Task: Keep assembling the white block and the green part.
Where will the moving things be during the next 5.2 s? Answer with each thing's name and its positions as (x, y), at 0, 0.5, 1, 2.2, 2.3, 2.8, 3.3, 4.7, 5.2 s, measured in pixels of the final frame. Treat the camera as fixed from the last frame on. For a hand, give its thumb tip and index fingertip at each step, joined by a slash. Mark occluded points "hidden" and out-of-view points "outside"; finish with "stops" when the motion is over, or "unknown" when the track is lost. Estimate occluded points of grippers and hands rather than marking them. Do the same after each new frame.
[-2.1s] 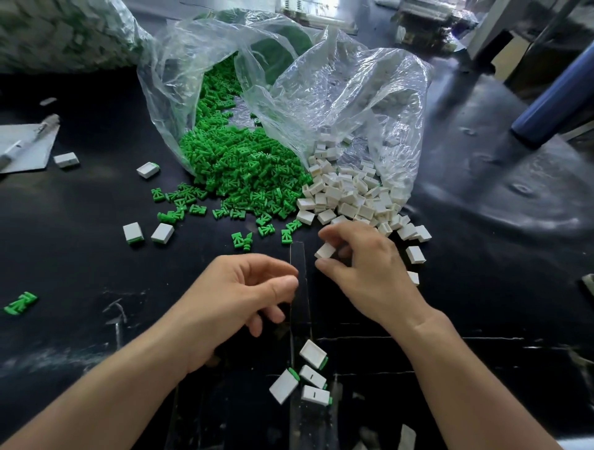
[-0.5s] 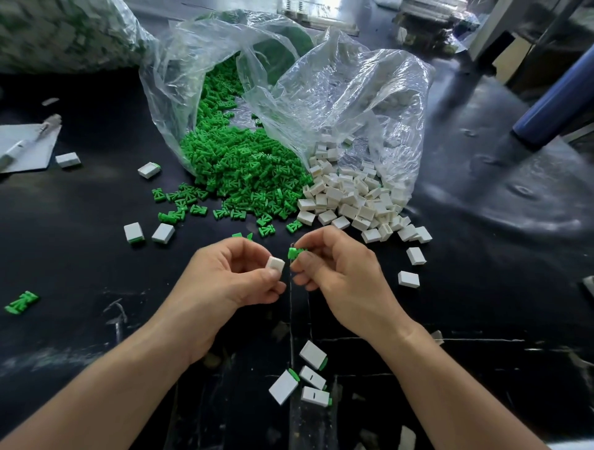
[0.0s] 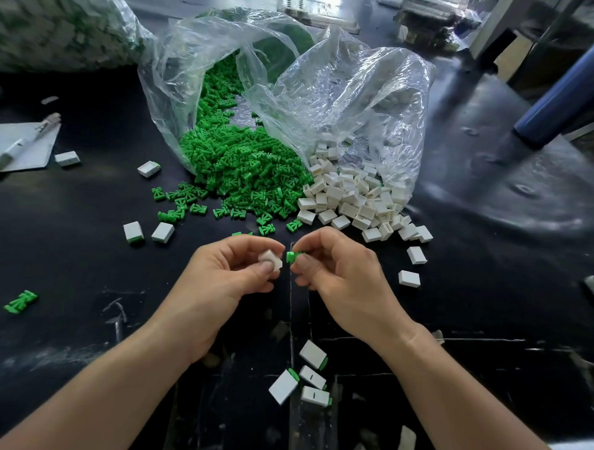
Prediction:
white plastic block: (270, 260) (275, 267) (280, 271) (290, 263) (290, 266) (292, 269) (294, 266) hidden (284, 275)
left hand: (276, 266)/(291, 255) (279, 274)/(284, 264) (291, 277)/(290, 268) (295, 274)/(300, 271) (294, 278)/(299, 275) (301, 274)/(310, 265) (305, 276)/(315, 267) (284, 285)/(303, 282) (289, 281)/(300, 268)
right hand: (289, 258)/(288, 256) (289, 261)/(287, 261) (288, 263)/(287, 272) (301, 229)/(302, 272) (324, 223)/(294, 273) (299, 237)/(262, 300) (292, 223)/(238, 260) (287, 257)/(250, 273) (299, 238)/(271, 294)

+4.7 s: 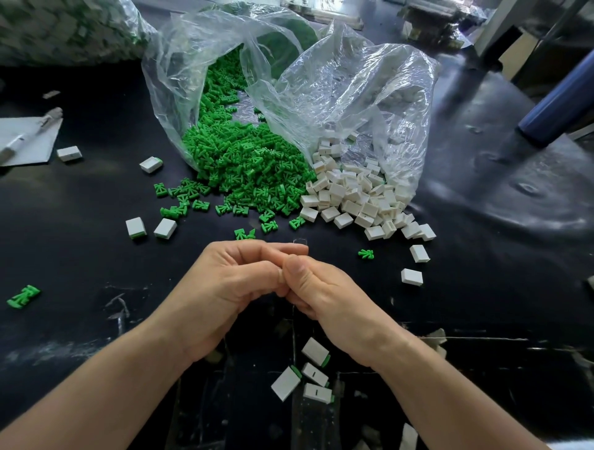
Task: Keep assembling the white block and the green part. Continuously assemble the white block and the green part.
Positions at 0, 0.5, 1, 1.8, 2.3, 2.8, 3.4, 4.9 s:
white plastic block: hidden (288, 271) (373, 431) stops
green plastic clip: hidden (291, 260) (373, 412) stops
white plastic block: (309, 213) (309, 213) (307, 214) (281, 266) (274, 265) (273, 261) (280, 257) (281, 268)
green plastic clip: (297, 222) (297, 222) (297, 222) (297, 222) (304, 244) (313, 246) (298, 247) (289, 268)
left hand: (288, 282)/(306, 279) (292, 278)/(304, 265) (324, 305)/(326, 309) (280, 261)/(280, 243) (281, 277)/(283, 261) (281, 269)/(292, 252) (284, 264)/(299, 254) (295, 278)/(293, 280)
right hand: (291, 254)/(252, 269) (303, 235)/(274, 291) (294, 239)/(295, 200) (272, 269)/(274, 250) (291, 242)/(300, 230) (300, 251)/(302, 247) (297, 248)/(300, 244) (285, 262)/(301, 286)

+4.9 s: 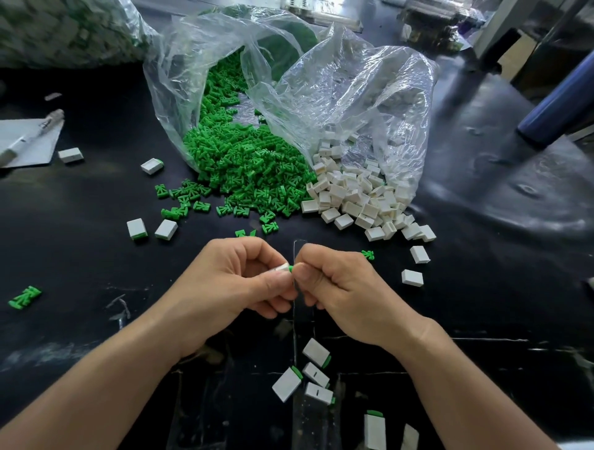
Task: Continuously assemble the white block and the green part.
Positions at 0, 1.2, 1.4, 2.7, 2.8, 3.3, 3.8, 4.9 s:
white plastic block: (282, 269) (290, 261) (289, 265) hidden hidden hidden hidden (308, 314)
green plastic clip: (291, 268) (305, 261) (301, 264) hidden hidden hidden hidden (315, 301)
left hand: (296, 279)/(294, 281) (307, 277)/(301, 278) (304, 275)/(312, 260) (295, 281)/(310, 274) (295, 278)/(311, 271) (296, 278)/(312, 271) (294, 279)/(312, 271) (326, 308)/(324, 300)
right hand: (286, 263)/(302, 287) (308, 221)/(259, 283) (301, 231)/(252, 278) (289, 254)/(264, 286) (289, 253)/(256, 273) (290, 253)/(252, 260) (286, 252)/(257, 260) (304, 243)/(308, 262)

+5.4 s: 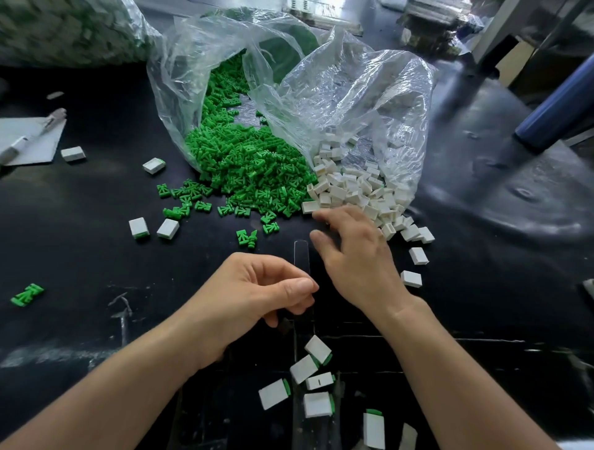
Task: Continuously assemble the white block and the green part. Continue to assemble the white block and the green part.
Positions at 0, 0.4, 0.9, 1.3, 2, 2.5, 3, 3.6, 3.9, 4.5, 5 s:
white plastic block: hidden hidden (320, 239) (320, 241) (320, 243) (283, 269) (280, 269) (273, 263) (278, 261) (286, 265) (286, 265)
green plastic clip: hidden hidden hidden hidden hidden hidden (298, 240) (311, 231) (305, 241) (292, 256) (294, 262)
left hand: (317, 289)/(323, 293) (308, 281)/(319, 285) (308, 282)/(320, 284) (308, 280)/(319, 283) (304, 278)/(316, 280) (297, 275)/(298, 256) (280, 275)/(288, 265) (285, 275)/(290, 258) (292, 273)/(299, 256) (297, 277)/(304, 273) (299, 275)/(307, 266)
right hand: (311, 228)/(310, 207) (308, 209)/(283, 174) (325, 238)/(301, 205) (315, 248)/(316, 238) (317, 246)/(314, 233) (285, 261)/(273, 254) (294, 244)/(287, 225) (303, 237)/(292, 215) (298, 246)/(295, 236) (290, 253)/(287, 246) (291, 258)/(288, 252)

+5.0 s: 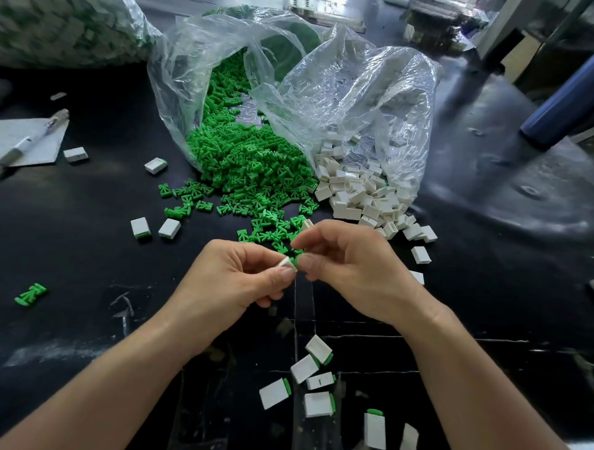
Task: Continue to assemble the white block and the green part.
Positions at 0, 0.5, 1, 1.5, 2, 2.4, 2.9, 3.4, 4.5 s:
white plastic block: (287, 265) (283, 264) (286, 290) (291, 259) (289, 263) (287, 266) (284, 271) hidden hidden
green plastic clip: (294, 262) (291, 261) (295, 257) (300, 252) (291, 252) (283, 253) hidden hidden hidden
left hand: (300, 275)/(308, 266) (298, 273)/(303, 269) (296, 297)/(293, 305) (298, 277)/(298, 263) (297, 279)/(306, 260) (295, 265)/(302, 252) (284, 265)/(309, 257) (287, 272)/(299, 262) (289, 281)/(298, 262)
right hand: (292, 258)/(288, 252) (290, 256)/(305, 282) (287, 282)/(308, 294) (306, 222)/(265, 284) (285, 241)/(277, 276) (283, 236)/(280, 280) (281, 244)/(272, 285) (271, 249)/(261, 283) (273, 251)/(243, 246)

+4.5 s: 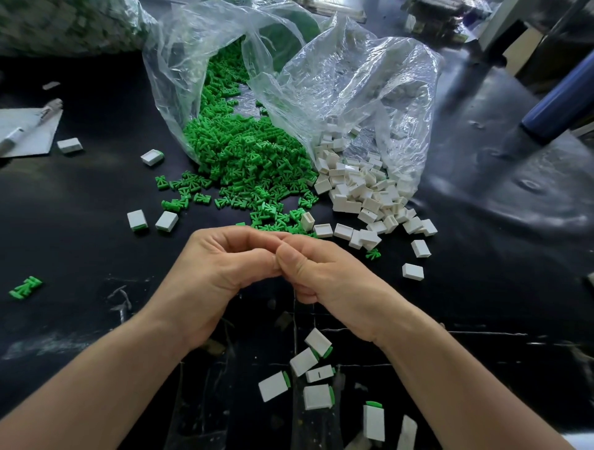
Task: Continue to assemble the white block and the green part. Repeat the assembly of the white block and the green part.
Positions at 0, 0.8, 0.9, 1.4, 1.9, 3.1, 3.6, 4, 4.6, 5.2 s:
white plastic block: hidden (308, 334) (320, 368) stops
green plastic clip: hidden (321, 331) (333, 365) stops
white plastic block: (323, 230) (323, 230) (323, 230) (327, 234) (285, 264) (283, 260) (286, 260) (281, 256) (290, 280) (289, 251)
green plastic clip: hidden (300, 243) (300, 243) (300, 243) (300, 243) (294, 252) (293, 250) (288, 251) (292, 249) (296, 247)
left hand: (289, 274)/(298, 255) (340, 316)/(325, 310) (333, 306)/(327, 309) (304, 271)/(307, 272) (285, 269)/(288, 261) (286, 264)/(285, 257) (288, 265)/(286, 256) (290, 261)/(291, 262) (295, 290)/(297, 293) (299, 264)/(309, 256)
right hand: (272, 244)/(242, 239) (329, 223)/(325, 209) (327, 227)/(322, 202) (323, 233)/(321, 219) (317, 245)/(297, 228) (290, 252)/(287, 246) (287, 249)/(293, 265) (288, 251)/(294, 270) (292, 277)/(308, 290) (297, 219)/(255, 276)

